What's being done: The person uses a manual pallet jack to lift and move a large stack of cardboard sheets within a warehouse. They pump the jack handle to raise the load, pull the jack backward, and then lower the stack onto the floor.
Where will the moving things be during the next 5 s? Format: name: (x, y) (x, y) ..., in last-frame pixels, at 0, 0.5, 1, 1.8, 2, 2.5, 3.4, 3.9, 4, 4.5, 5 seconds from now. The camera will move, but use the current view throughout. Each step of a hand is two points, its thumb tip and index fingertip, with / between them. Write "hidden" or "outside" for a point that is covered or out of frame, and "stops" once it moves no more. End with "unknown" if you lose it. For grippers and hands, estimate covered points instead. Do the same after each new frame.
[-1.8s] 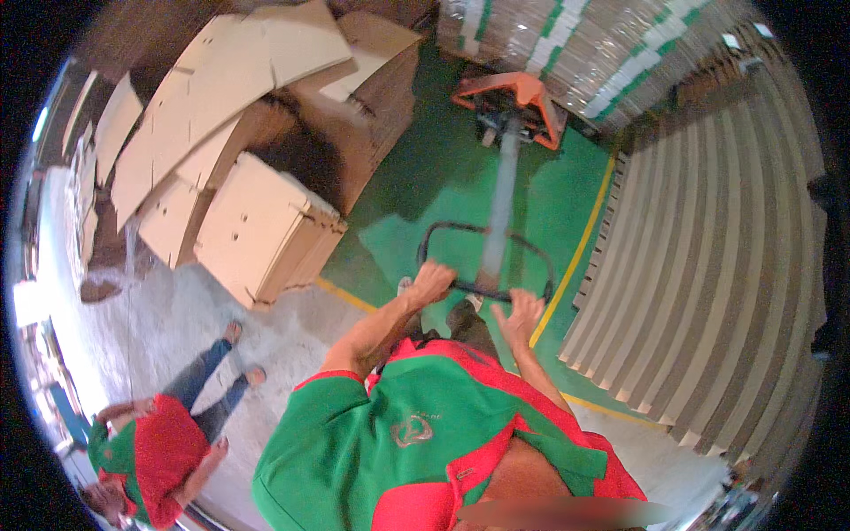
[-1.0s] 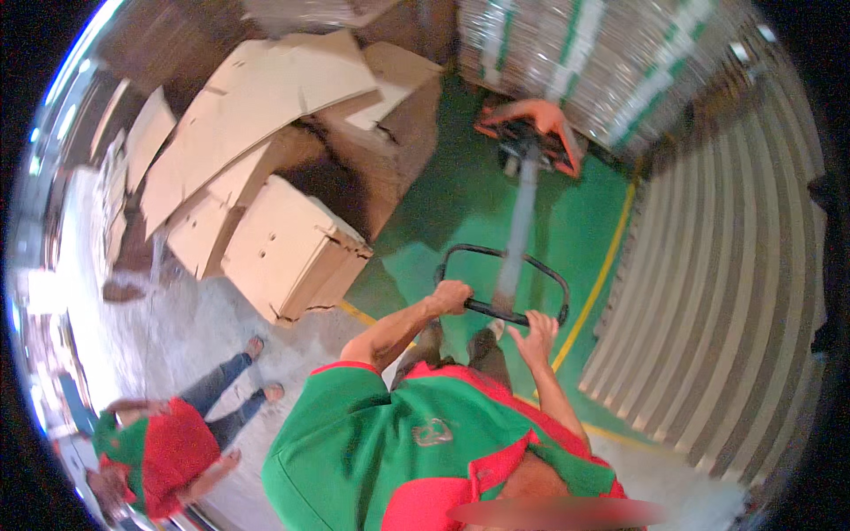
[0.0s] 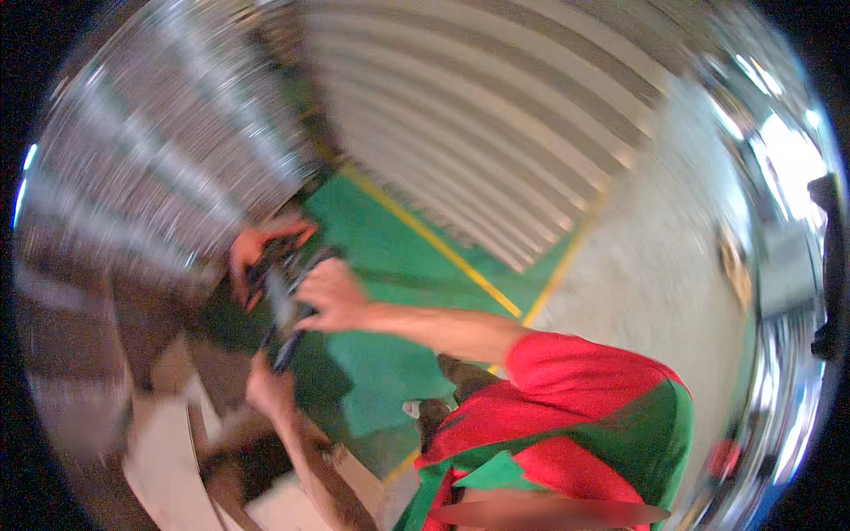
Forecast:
orange manual pallet jack: (275, 276) (285, 283) (275, 289) (266, 292) (270, 296) (263, 312) (284, 290) (288, 276) (290, 285) (272, 284) (279, 250)
plastic-wrapped cardboard stack with green and white stripes: (166, 166) (178, 148) (138, 176) (166, 226) (166, 227) (141, 216) (152, 165) (189, 150) (182, 147) (157, 185) (175, 132)
left hand: (287, 370)/(274, 356) (366, 412)/(353, 409) (344, 395)/(338, 394) (382, 396)/(377, 394) (381, 393)/(377, 393) (350, 372)/(344, 368) (386, 400)/(379, 402) (296, 377)/(291, 375) (359, 398)/(348, 398) (303, 369)/(295, 369) (317, 380)/(304, 369)
right hand: (310, 332)/(310, 299) (395, 379)/(388, 353) (374, 372)/(368, 340) (415, 372)/(405, 347) (408, 361)/(398, 336) (371, 330)/(371, 307) (411, 376)/(412, 354) (323, 346)/(331, 318) (385, 377)/(387, 351) (319, 327)/(323, 297) (346, 324)/(338, 298)

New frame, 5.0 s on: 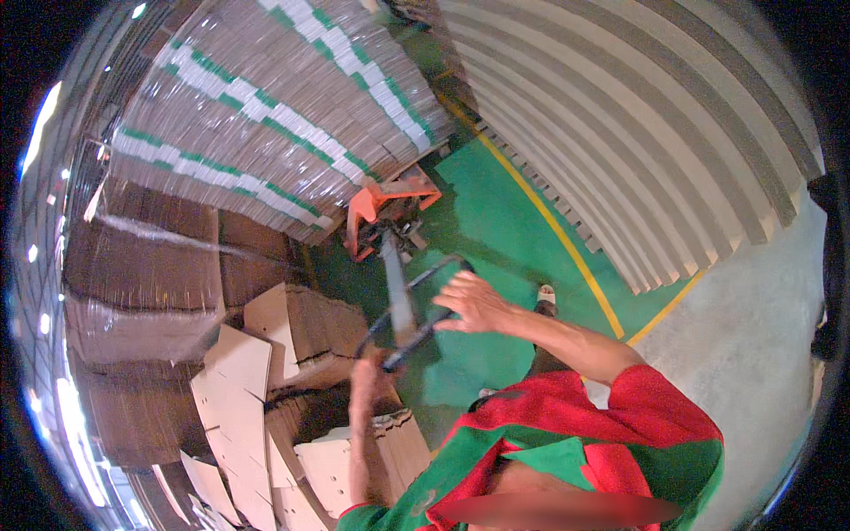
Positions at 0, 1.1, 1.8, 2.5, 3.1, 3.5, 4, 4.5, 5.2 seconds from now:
orange manual pallet jack: (390, 239) (443, 166) (452, 182) (456, 183) (453, 182) (405, 199) (393, 177) (382, 154) (375, 150)
plastic-wrapped cardboard stack with green and white stripes: (272, 119) (373, 24) (392, 23) (384, 25) (375, 37) (268, 93) stops
left hand: (400, 367)/(391, 353) (440, 187)/(434, 167) (452, 161)/(446, 139) (446, 157)/(436, 133) (371, 182)/(353, 158) (279, 275)/(259, 262) (287, 275)/(275, 275) (277, 238)/(270, 248) (258, 247)/(254, 254)
right hand: (440, 334)/(440, 305) (431, 188)/(421, 154) (470, 202)/(461, 177) (481, 205)/(474, 183) (493, 211)/(483, 186) (475, 182)/(464, 164) (397, 103)/(388, 93) outside outside

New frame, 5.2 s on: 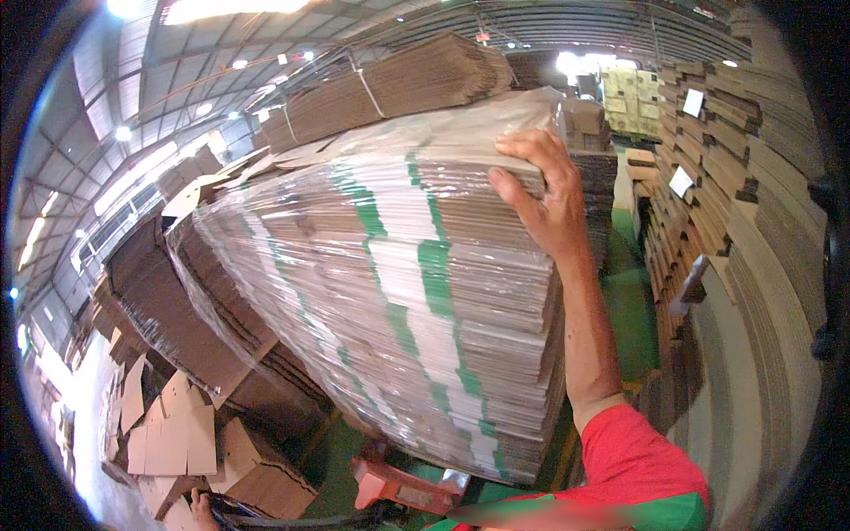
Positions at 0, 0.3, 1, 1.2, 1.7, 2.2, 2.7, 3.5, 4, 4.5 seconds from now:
orange manual pallet jack: (392, 502) (379, 503) (363, 511) (352, 514) (337, 519) (341, 509) (334, 504) (312, 503) outside outside
loose white and green printed cardboard sheet: (299, 158) (299, 158) (299, 158) (299, 158) (290, 151) (289, 150) (291, 141) (307, 130) hidden hidden
left hand: (207, 499)/(205, 495) (208, 502)/(208, 497) (210, 494)/(207, 488) (215, 497)/(209, 490) (223, 501)/(213, 494) (221, 503)/(215, 498) (222, 508)/(215, 500) (212, 492)/(208, 487) (223, 493)/(210, 489) (218, 511)/(205, 510)
right hand: (493, 172)/(506, 152) (507, 174)/(510, 149) (533, 157)/(529, 139) (503, 136)/(516, 123) (261, 166)/(274, 144) (267, 170)/(276, 155) (268, 121)/(272, 117) (276, 158)/(289, 142) (282, 499)/(271, 475) outside

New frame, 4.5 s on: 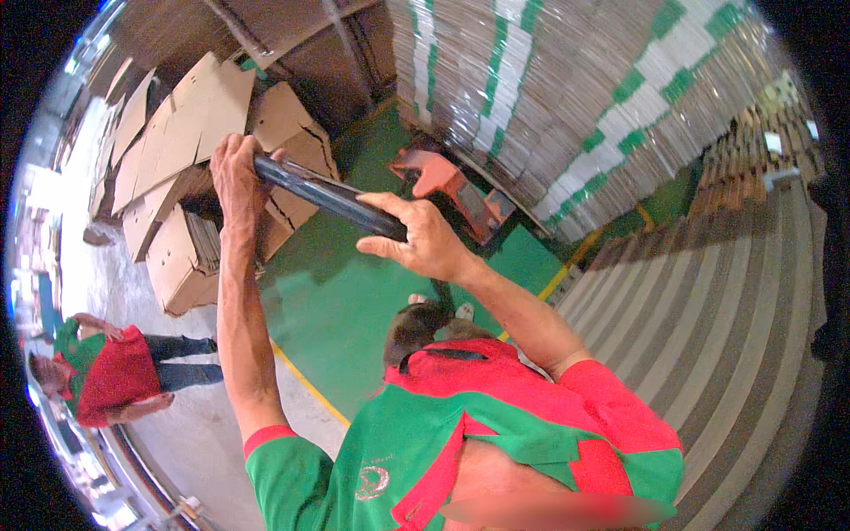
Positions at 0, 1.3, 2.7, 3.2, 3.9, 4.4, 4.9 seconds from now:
orange manual pallet jack: (425, 212) (354, 250) (336, 275) (348, 251) (356, 245) (396, 217) (384, 226)
left hand: (279, 153)/(255, 155) (327, 131)/(317, 115) (302, 205)/(282, 158) (77, 184)/(56, 158) (88, 160)/(65, 139) (290, 368)/(282, 369) (279, 371)/(272, 361)
right hand: (361, 249)/(366, 201) (484, 177)/(485, 175) (392, 213)/(423, 194) (405, 191)/(446, 180) (428, 186)/(467, 169) (484, 134)/(502, 120) (461, 149)/(486, 130)

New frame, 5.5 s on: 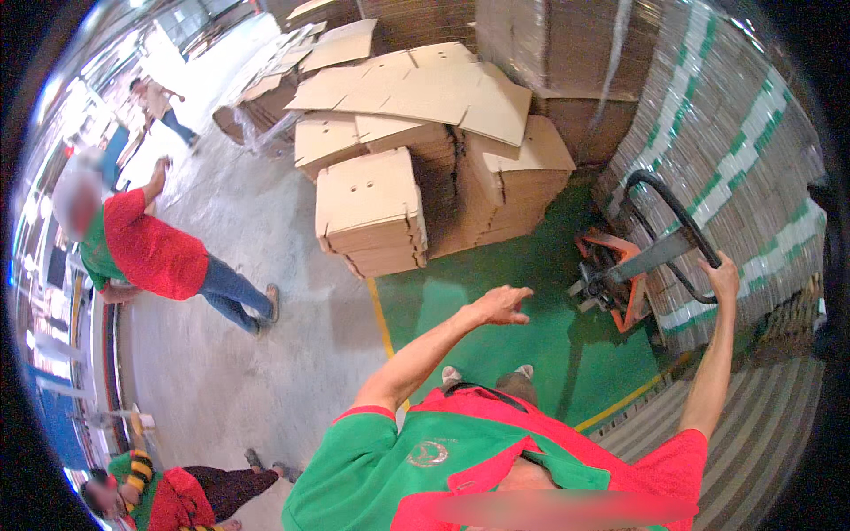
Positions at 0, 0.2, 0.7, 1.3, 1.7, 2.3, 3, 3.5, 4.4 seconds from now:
orange manual pallet jack: (615, 276) (627, 272) (663, 263) (650, 236) (643, 228) (646, 216) (625, 256) (611, 297) (522, 350)
plastic-wrapped cardboard stack with green and white stripes: (717, 179) (717, 179) (717, 179) (717, 179) (717, 179) (689, 205) (691, 215) (676, 221) (676, 221)
left hand: (526, 323)/(532, 293) (593, 287)/(603, 250) (654, 201)/(661, 187) (640, 159)/(647, 152) (646, 167)/(650, 160) (617, 194)/(627, 182) (545, 251)/(547, 250) (519, 319)/(518, 316) (408, 388)/(408, 387)
right hand: (702, 262)/(718, 255) (701, 262)/(711, 257) (710, 266)/(713, 256) (689, 238)/(694, 238) (696, 242)/(703, 242) (655, 280)/(669, 277) (578, 340)/(592, 337) (553, 389)/(562, 386) (440, 462)/(453, 459)

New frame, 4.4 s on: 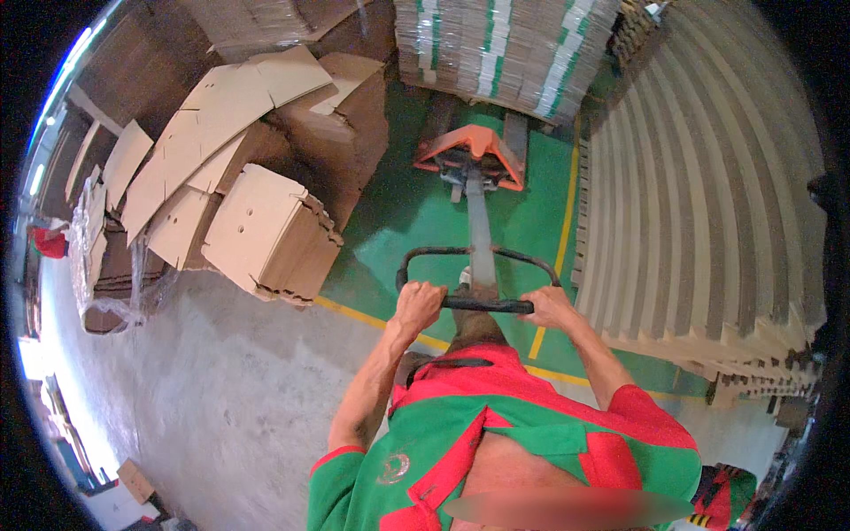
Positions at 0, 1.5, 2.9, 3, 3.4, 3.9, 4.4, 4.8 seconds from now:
orange manual pallet jack: (473, 183) (387, 474) (268, 528) (264, 529) outside outside (185, 529) (167, 521)
left hand: (434, 300)/(434, 299) (390, 514)/(384, 510) outside outside outside (202, 528)/(192, 517) outside (174, 507)/(174, 504)
right hand: (521, 318)/(525, 308) (436, 518)/(441, 507) outside outside outside outside (180, 519)/(182, 521) (158, 504)/(160, 505)

